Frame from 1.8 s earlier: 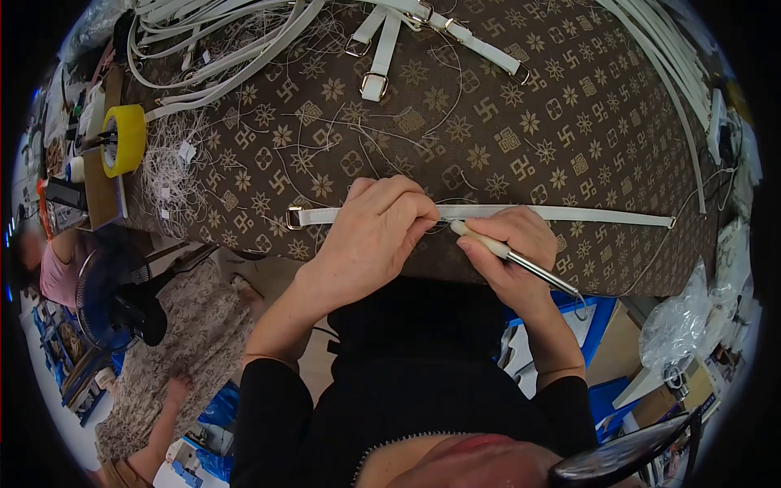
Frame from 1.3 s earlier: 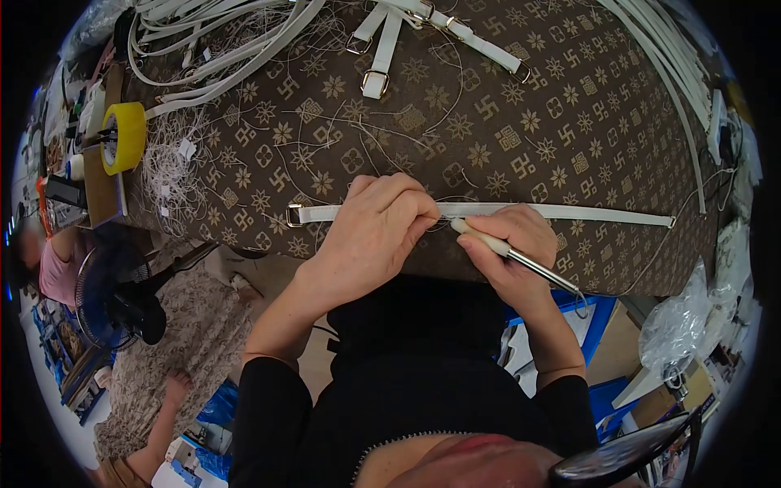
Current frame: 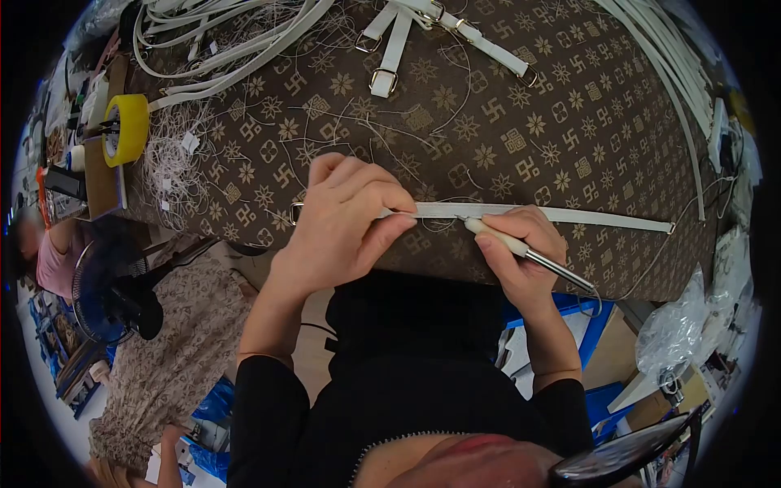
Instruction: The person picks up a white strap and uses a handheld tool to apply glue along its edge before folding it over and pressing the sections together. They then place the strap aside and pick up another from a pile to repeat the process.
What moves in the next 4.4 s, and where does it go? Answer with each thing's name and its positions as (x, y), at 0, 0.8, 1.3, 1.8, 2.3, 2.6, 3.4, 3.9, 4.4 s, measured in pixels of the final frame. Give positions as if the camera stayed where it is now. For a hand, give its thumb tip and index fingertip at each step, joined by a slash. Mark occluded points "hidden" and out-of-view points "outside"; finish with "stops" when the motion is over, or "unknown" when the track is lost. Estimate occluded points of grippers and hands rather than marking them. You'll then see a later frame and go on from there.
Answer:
corded pen-like tool with cream grip and metal barrel: (530, 254) (529, 254) (528, 253) (517, 253) (522, 253) (525, 253) (496, 253) (490, 251) (488, 250)
white strap with metal buckle: (486, 211) (486, 211) (487, 210) (485, 210) (484, 210) (484, 210) (475, 210) (470, 209) (468, 209)
left hand: (406, 222)/(406, 210) (420, 229)/(421, 219) (410, 220)/(421, 210) (419, 220)/(425, 213) (419, 221)/(426, 214) (410, 227)/(405, 198) stops

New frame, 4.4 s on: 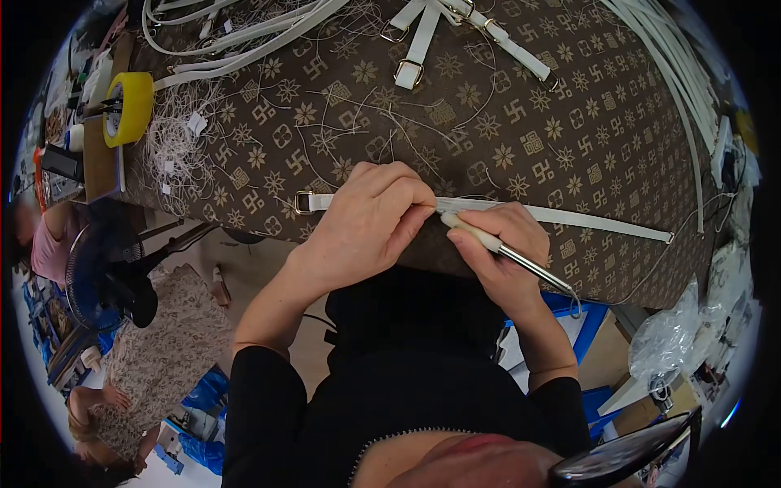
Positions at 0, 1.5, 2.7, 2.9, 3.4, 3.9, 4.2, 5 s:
corded pen-like tool with cream grip and metal barrel: (504, 249) (539, 245) (753, 218) (730, 235) (673, 245) (587, 284) (562, 302) (542, 298)
white strap with metal buckle: hidden hidden hidden hidden (449, 178) (393, 227) (389, 221) (401, 216)
left hand: (424, 212)/(427, 199) (361, 172)/(355, 125) outside outside (534, 217)/(535, 188) (483, 263)/(505, 252) (466, 249)/(505, 242) (471, 264)/(489, 252)
right hand: (449, 234)/(461, 217) (483, 230)/(486, 219) unknown

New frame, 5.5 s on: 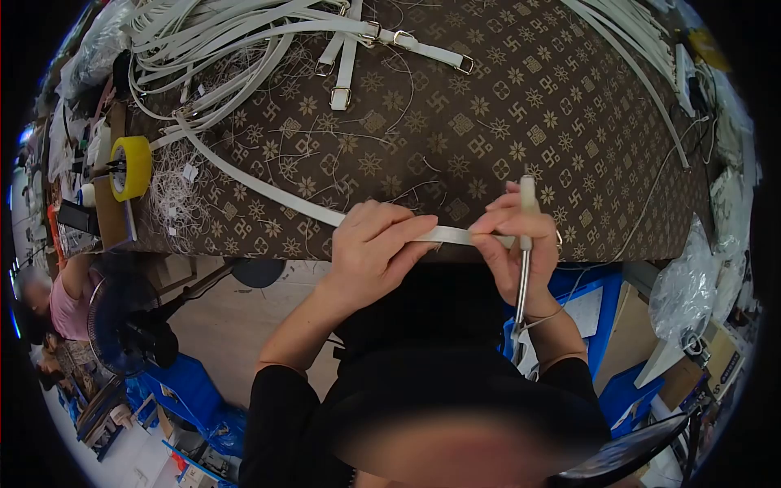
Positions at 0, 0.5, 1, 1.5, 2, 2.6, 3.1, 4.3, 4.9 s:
corded pen-like tool with cream grip and metal barrel: (526, 249) (518, 261) (510, 258) (540, 252) (491, 223) (489, 206) (583, 195) (615, 156) (542, 188)
white strap with metal buckle: (348, 222) (342, 252) (346, 255) (343, 251) (351, 251) (351, 246) (335, 212) (358, 167) (364, 200)
left hand: (427, 242)/(431, 224) (427, 251)/(441, 243) (428, 255)/(442, 242) (425, 250)/(437, 233) (431, 262)/(438, 253) (427, 260)/(439, 247) (395, 229)/(392, 216) (175, 202)/(168, 188) (420, 210)/(427, 189)
right hand: (472, 238)/(500, 227) (462, 255)/(481, 251) (458, 242)/(483, 243) (477, 242)/(508, 239) (452, 252)/(451, 224) (446, 233)/(444, 205) (529, 211)/(543, 185) (580, 128)/(581, 119) (504, 182)/(490, 162)

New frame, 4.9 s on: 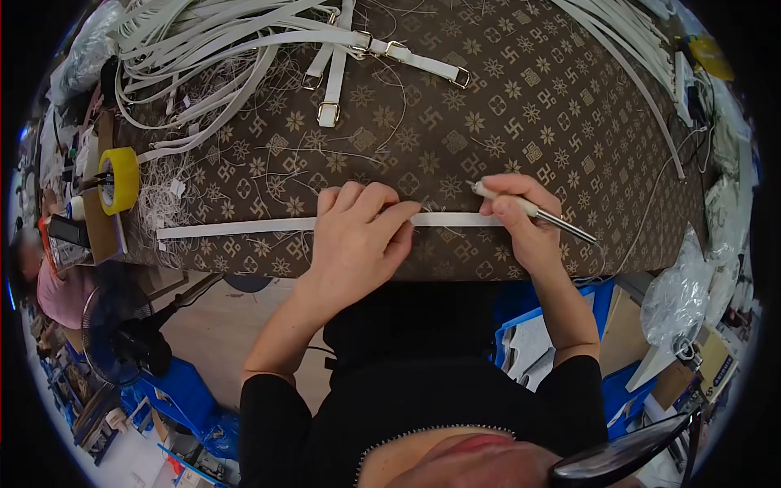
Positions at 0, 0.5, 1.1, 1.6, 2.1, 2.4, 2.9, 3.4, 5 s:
corded pen-like tool with cream grip and metal barrel: (537, 212) (537, 209) (534, 210) (538, 208) (505, 252) (501, 252) (496, 252) (494, 252) hidden
left hand: (410, 231)/(419, 211) (381, 194)/(381, 188) (401, 208)/(407, 197) (432, 232)/(437, 212) (407, 232)/(418, 220) (403, 236)/(416, 222) (404, 236)/(416, 221) stops
right hand: (497, 205)/(484, 183) (494, 198)/(486, 177) (490, 199)/(482, 179) (492, 196)/(490, 173) (449, 240)/(458, 228) (446, 235)/(454, 226) (442, 237)/(449, 225) (441, 236)/(448, 224) unknown

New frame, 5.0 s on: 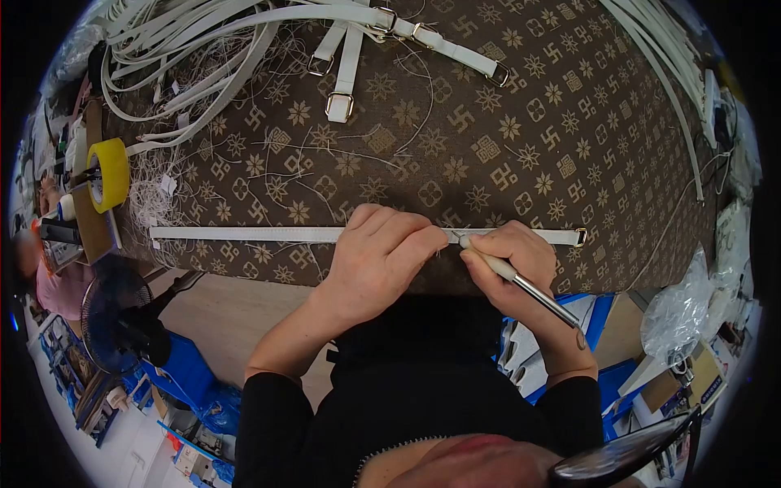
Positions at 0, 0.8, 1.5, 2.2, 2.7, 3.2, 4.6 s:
corded pen-like tool with cream grip and metal barrel: hidden (558, 271) (550, 280) (543, 292) (535, 296) (535, 297) (518, 300)
white strap with metal buckle: (364, 235) (367, 245) (375, 238) (377, 238) (380, 238) (378, 238) (385, 238)
left hand: (427, 248)/(439, 235) (423, 248)/(436, 231) (449, 251)/(458, 243) (444, 253)/(455, 240) (440, 253)/(447, 245) (436, 248)/(452, 242) (434, 247)/(447, 246)

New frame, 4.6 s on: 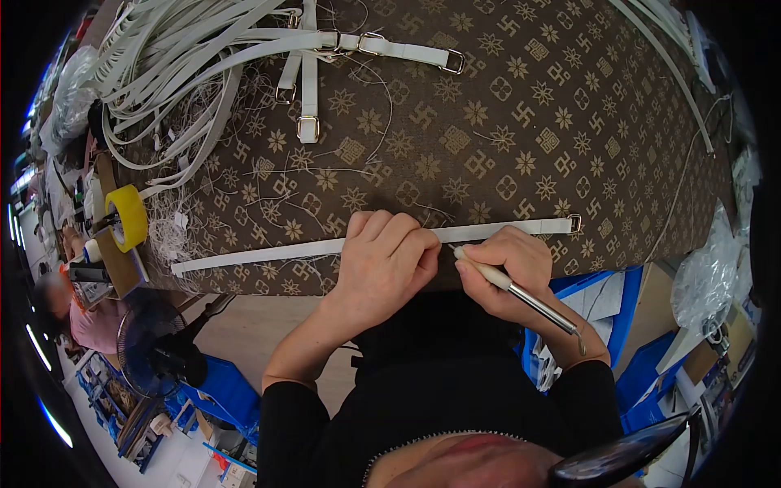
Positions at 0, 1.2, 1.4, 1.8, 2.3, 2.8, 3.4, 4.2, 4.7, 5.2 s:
corded pen-like tool with cream grip and metal barrel: (512, 288) (508, 286) (507, 287) (508, 286) (508, 286) (515, 284) (532, 280) (508, 285) stops
right hand: (460, 261)/(468, 254) (458, 260)/(464, 251) (458, 260)/(464, 251) (457, 261)/(464, 252) (458, 261)/(464, 253) (459, 261)/(470, 252) (471, 259)/(483, 246) (454, 261)/(462, 253) stops

